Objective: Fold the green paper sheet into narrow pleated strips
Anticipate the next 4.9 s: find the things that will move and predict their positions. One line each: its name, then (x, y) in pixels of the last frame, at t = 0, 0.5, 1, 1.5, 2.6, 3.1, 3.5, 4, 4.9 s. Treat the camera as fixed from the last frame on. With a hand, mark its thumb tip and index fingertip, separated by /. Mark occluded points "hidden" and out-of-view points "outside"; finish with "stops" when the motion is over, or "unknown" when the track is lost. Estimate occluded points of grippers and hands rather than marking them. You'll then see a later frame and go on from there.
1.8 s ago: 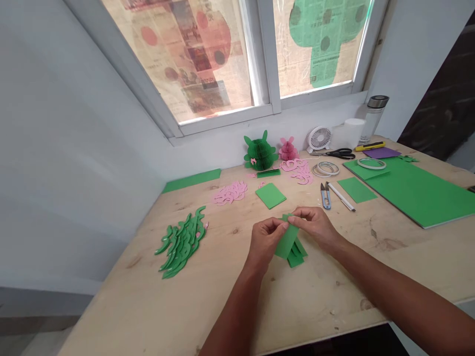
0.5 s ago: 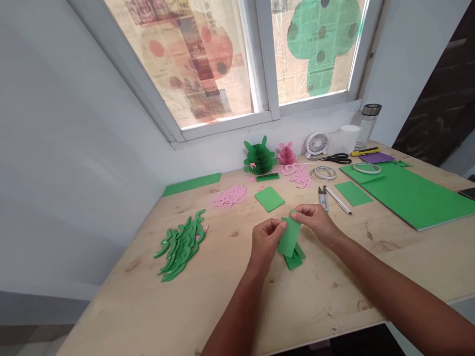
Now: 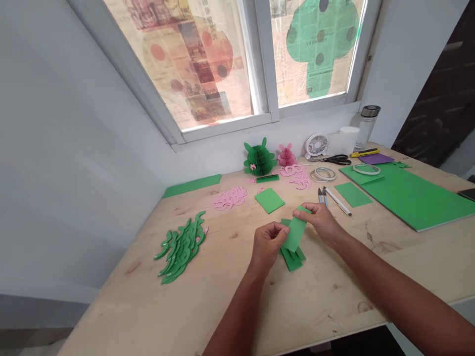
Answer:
folded green paper strip: (296, 230) (298, 226) (295, 230) (286, 220) (291, 224) (296, 229) (289, 223) (305, 206) (307, 243)
stack of folded green paper strips: (292, 256) (292, 256) (292, 256) (292, 256) (292, 256) (292, 256) (292, 256) (292, 256) (295, 245)
left hand: (292, 228)/(289, 238) (292, 226)/(292, 232) (295, 229)/(291, 244) (282, 221)/(283, 232) (289, 225)/(288, 236) (295, 228)/(291, 242) (295, 227)/(293, 238) (287, 227)/(290, 239) (282, 235)/(281, 223)
right hand: (293, 214)/(298, 221) (296, 209)/(299, 215) (294, 213)/(297, 215) (287, 220)/(283, 221) (288, 219)/(287, 223) (306, 198)/(306, 202) (288, 217)/(293, 226) (306, 197)/(308, 204) (296, 227)/(302, 234)

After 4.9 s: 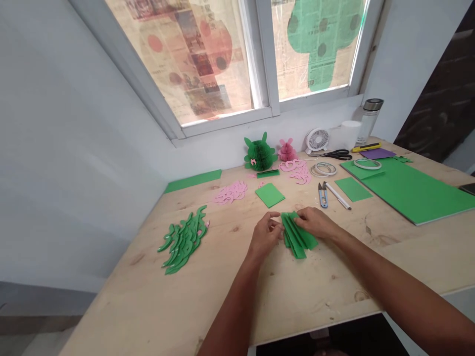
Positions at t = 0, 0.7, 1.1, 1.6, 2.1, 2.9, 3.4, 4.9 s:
stack of folded green paper strips: (294, 237) (296, 228) (299, 228) (301, 226) (302, 226) (289, 214) stops
left hand: (281, 229)/(281, 217) (279, 227)/(280, 213) (282, 229)/(285, 214) (289, 224)/(282, 206) (296, 228)/(284, 204) (282, 215)/(282, 211) (285, 220)/(287, 219) (284, 224)/(285, 224)
right hand: (295, 221)/(302, 228) (300, 220)/(302, 224) (298, 222)/(298, 224) (294, 217)/(298, 225) (294, 213)/(298, 222) (287, 214)/(284, 217) (289, 220)/(284, 219) (297, 217)/(279, 200)

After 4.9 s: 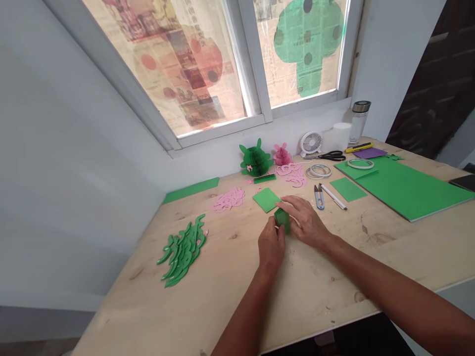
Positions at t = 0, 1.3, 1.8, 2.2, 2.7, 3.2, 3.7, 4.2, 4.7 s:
stack of folded green paper strips: (282, 220) (288, 227) (290, 217) (291, 215) (287, 214) (286, 195) stops
left hand: (281, 228)/(282, 228) (285, 229)/(288, 221) (291, 230)/(293, 235) (291, 230)/(292, 235) (289, 224)/(290, 232) (282, 225)/(284, 224) (281, 227)/(287, 220) (295, 216)/(295, 204) (297, 216)/(296, 205)
right hand: (293, 220)/(275, 205) (283, 220)/(284, 220) (289, 210)/(291, 210) (290, 207)/(292, 208) (285, 211)/(289, 215) (281, 191)/(286, 195) unknown

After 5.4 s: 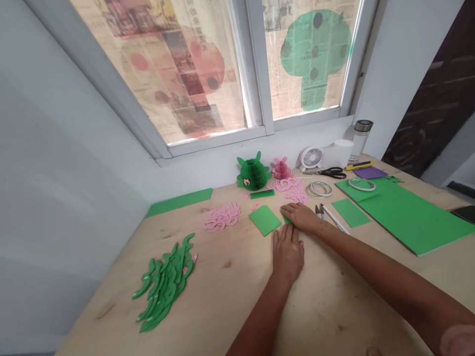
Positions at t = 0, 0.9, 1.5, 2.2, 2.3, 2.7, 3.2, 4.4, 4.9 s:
left hand: (300, 242)/(298, 228) (293, 226)/(290, 214) (300, 244)/(293, 227) (303, 248)/(297, 230) (304, 248)/(297, 230) (305, 249)/(296, 230) (305, 249)/(296, 230) (273, 233)/(273, 227) (267, 233)/(269, 235)
right hand: (288, 218)/(281, 215) (285, 217)/(281, 214) (285, 217)/(282, 215) (286, 217)/(281, 214) (286, 217)/(281, 213) (288, 225)/(282, 220) (284, 208)/(280, 206) (298, 233)/(289, 230) (297, 238)/(286, 232)

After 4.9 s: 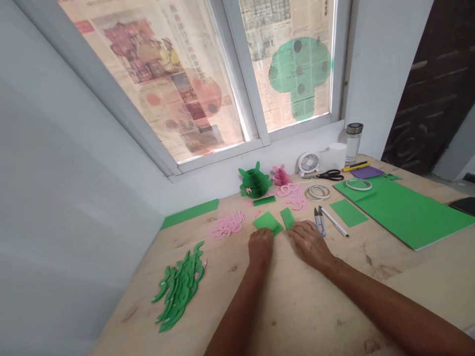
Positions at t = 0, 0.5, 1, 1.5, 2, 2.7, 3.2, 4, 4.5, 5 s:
small green paper sheet: (268, 223) (269, 225) (271, 230) (276, 254) (276, 259) (291, 282) (289, 278) (287, 277) stops
left hand: (269, 236)/(271, 238) (263, 232)/(264, 233) (267, 242)/(269, 243) (267, 268)/(272, 257) (269, 269)/(276, 271) (281, 292)/(285, 299) (273, 288)/(277, 273) (313, 331)/(305, 289) (313, 331)/(303, 289) (313, 330)/(302, 286)
right hand: (296, 239)/(284, 234) (296, 239)/(284, 234) (293, 239)/(283, 227) (288, 252)/(285, 255) (285, 265)/(282, 265) (308, 295)/(301, 290) (307, 278)/(311, 285) (308, 284)/(298, 274) stops

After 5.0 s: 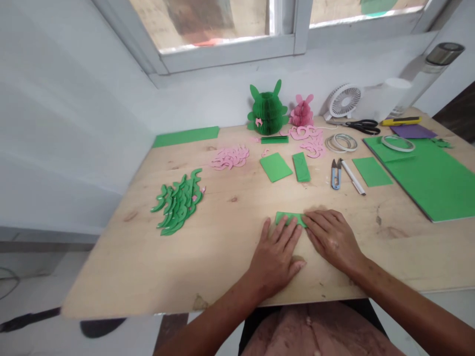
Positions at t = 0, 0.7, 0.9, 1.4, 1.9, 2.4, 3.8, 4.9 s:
left hand: (305, 264)/(303, 230) (305, 264)/(303, 230) (306, 265)/(303, 230) (305, 264)/(304, 230) (304, 262)/(304, 232) (303, 262)/(301, 232) (303, 262)/(302, 231) (281, 251)/(276, 222)
right hand: (310, 228)/(300, 221) (310, 228)/(300, 222) (309, 228)/(300, 221) (308, 228)/(301, 220) (316, 243)/(307, 234) (310, 244)/(300, 238) (314, 248)/(304, 239) (316, 248)/(306, 242)

